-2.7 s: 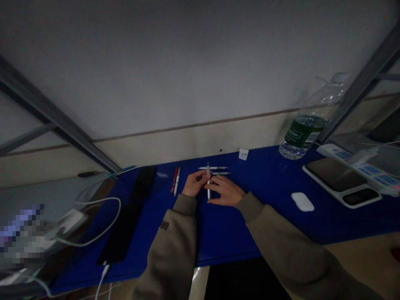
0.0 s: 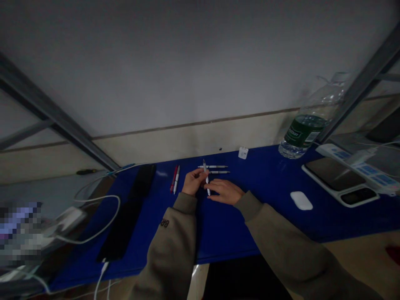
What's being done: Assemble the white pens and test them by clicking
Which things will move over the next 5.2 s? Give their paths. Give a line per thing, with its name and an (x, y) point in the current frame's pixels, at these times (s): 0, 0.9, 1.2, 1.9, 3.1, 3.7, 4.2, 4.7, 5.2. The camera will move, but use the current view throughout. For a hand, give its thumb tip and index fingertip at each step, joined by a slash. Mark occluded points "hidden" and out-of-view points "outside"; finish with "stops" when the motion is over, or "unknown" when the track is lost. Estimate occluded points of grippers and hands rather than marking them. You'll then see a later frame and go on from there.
white click pen: (207, 178) (186, 174) (186, 175) (181, 173) stops
left hand: (209, 173)/(209, 172) (188, 177)/(185, 177) (189, 178)/(185, 179) (183, 179)/(176, 180) (183, 177)/(177, 179) (182, 176)/(177, 178) (185, 173)/(179, 173) (195, 176)/(191, 168) (183, 177)/(182, 168)
right hand: (209, 198)/(204, 190) (208, 190)/(204, 182) (209, 190)/(205, 184) (209, 188)/(209, 190) (209, 189)/(210, 191) (209, 189)/(211, 192) (208, 190)/(210, 191) (220, 174)/(219, 171) (219, 176)/(218, 174)

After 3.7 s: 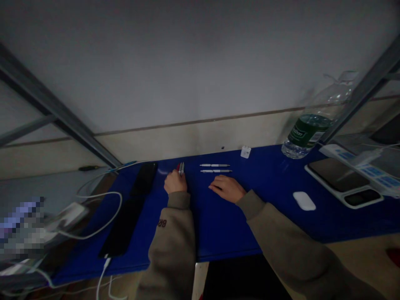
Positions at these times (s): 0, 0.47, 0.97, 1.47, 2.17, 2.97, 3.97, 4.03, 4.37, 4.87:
left hand: (184, 174)/(178, 175) (187, 171)/(181, 171) (197, 174)/(193, 166) (184, 175)/(184, 166) (186, 173)/(183, 164) (215, 177)/(215, 175) stops
right hand: (211, 187)/(212, 190) (209, 188)/(211, 190) (222, 173)/(221, 170) (221, 175)/(220, 172) (223, 174)/(221, 170) (220, 178)/(216, 176) (221, 175)/(221, 159) (220, 176)/(220, 161) (224, 171)/(227, 156) (221, 172)/(222, 161)

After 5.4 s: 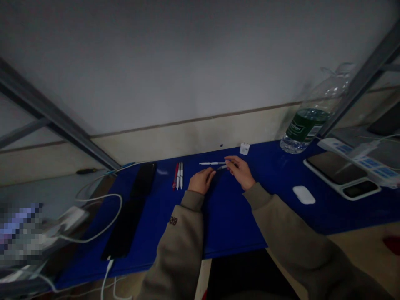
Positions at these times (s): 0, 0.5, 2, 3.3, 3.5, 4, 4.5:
white click pen: (214, 171) (210, 171) (202, 170) stops
grey pen grip section: (224, 167) (227, 166) (242, 157) stops
thin pen ink refill: hidden (217, 168) (203, 159) hidden hidden hidden hidden
left hand: (216, 174)/(214, 176) (214, 173)/(213, 176) (204, 163)/(206, 170) (212, 171)/(213, 171) stops
right hand: (228, 163)/(225, 160) (232, 160)/(229, 158) (248, 156)/(249, 153) (225, 167)/(220, 167) (225, 166)/(220, 167) (236, 156)/(220, 168) (235, 157)/(221, 168)

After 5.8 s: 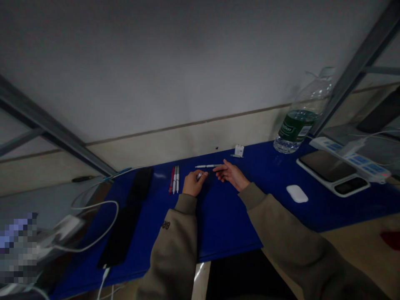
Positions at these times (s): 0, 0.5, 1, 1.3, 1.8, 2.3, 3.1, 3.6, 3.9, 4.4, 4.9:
white click pen: (199, 176) (198, 176) (199, 176) (201, 176) (214, 183) (205, 178) (207, 180) (207, 179) stops
left hand: (207, 174)/(206, 177) (206, 172)/(206, 178) (207, 174)/(207, 176) (209, 176)/(209, 176) (221, 184)/(222, 183) (214, 175)/(214, 172) (214, 179)/(216, 175) (212, 178)/(213, 174) stops
right hand: (225, 160)/(215, 171) (225, 160)/(216, 171) (225, 160)/(215, 172) (223, 162)/(215, 172) (216, 175)/(213, 177) (217, 174)/(217, 162) (217, 170)/(214, 171) (227, 160)/(225, 163) (222, 166)/(219, 169) (214, 177)/(214, 177) (220, 166)/(219, 166)

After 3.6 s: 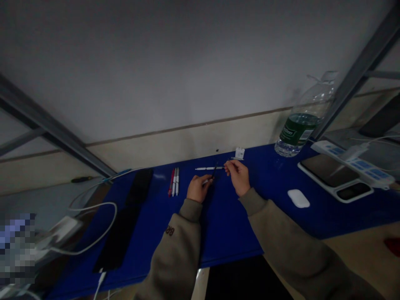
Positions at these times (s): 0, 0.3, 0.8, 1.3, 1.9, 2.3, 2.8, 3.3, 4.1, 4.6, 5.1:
white click pen: (207, 182) (205, 181) (204, 180) (205, 180) (197, 178) (196, 178) (196, 178) (195, 178) (196, 177) (197, 179) (210, 183)
left hand: (212, 180)/(214, 177) (212, 179)/(213, 177) (211, 178)/(211, 176) (212, 179)/(212, 178) (202, 175)/(204, 173) (201, 175)/(203, 172) (201, 175)/(203, 173) (201, 175)/(203, 173) (202, 175)/(204, 173) (203, 176)/(205, 174) (218, 182)/(218, 186)
right hand: (228, 163)/(225, 166) (222, 169)/(220, 172) (215, 180)/(214, 180) (221, 169)/(220, 169) (227, 165)/(224, 165) (228, 165)/(224, 164) (228, 166)/(224, 165) (228, 166)/(224, 165) (228, 165)/(225, 165) (224, 169)/(221, 168) (228, 162)/(224, 165)

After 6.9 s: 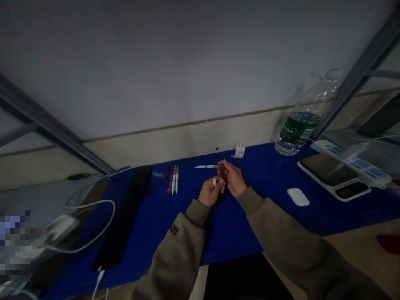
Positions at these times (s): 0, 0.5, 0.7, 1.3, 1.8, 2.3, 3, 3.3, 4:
white click pen: (214, 182) (214, 181) (215, 181) (221, 178) (207, 174) (207, 174) (206, 180) (206, 181) (211, 174)
grey pen grip section: (238, 157) (238, 157) (238, 157) (238, 157) (238, 157) (238, 157) (235, 163) (228, 162) (218, 171)
thin pen ink refill: (223, 169) (225, 168) (225, 168) (227, 166) (210, 169) (212, 168) hidden hidden hidden
left hand: (224, 180)/(226, 186) (224, 178)/(226, 184) (223, 179)/(226, 184) (223, 180)/(224, 182) (208, 168)/(214, 182) (208, 168)/(207, 183) (214, 176)/(209, 187) stops
right hand: (226, 162)/(220, 164) (227, 161)/(222, 163) (228, 161)/(223, 163) (232, 158)/(228, 158) (215, 170)/(210, 173) (220, 167)/(215, 166) (237, 164)/(237, 162) (229, 162)/(227, 159) (221, 168)/(218, 168)

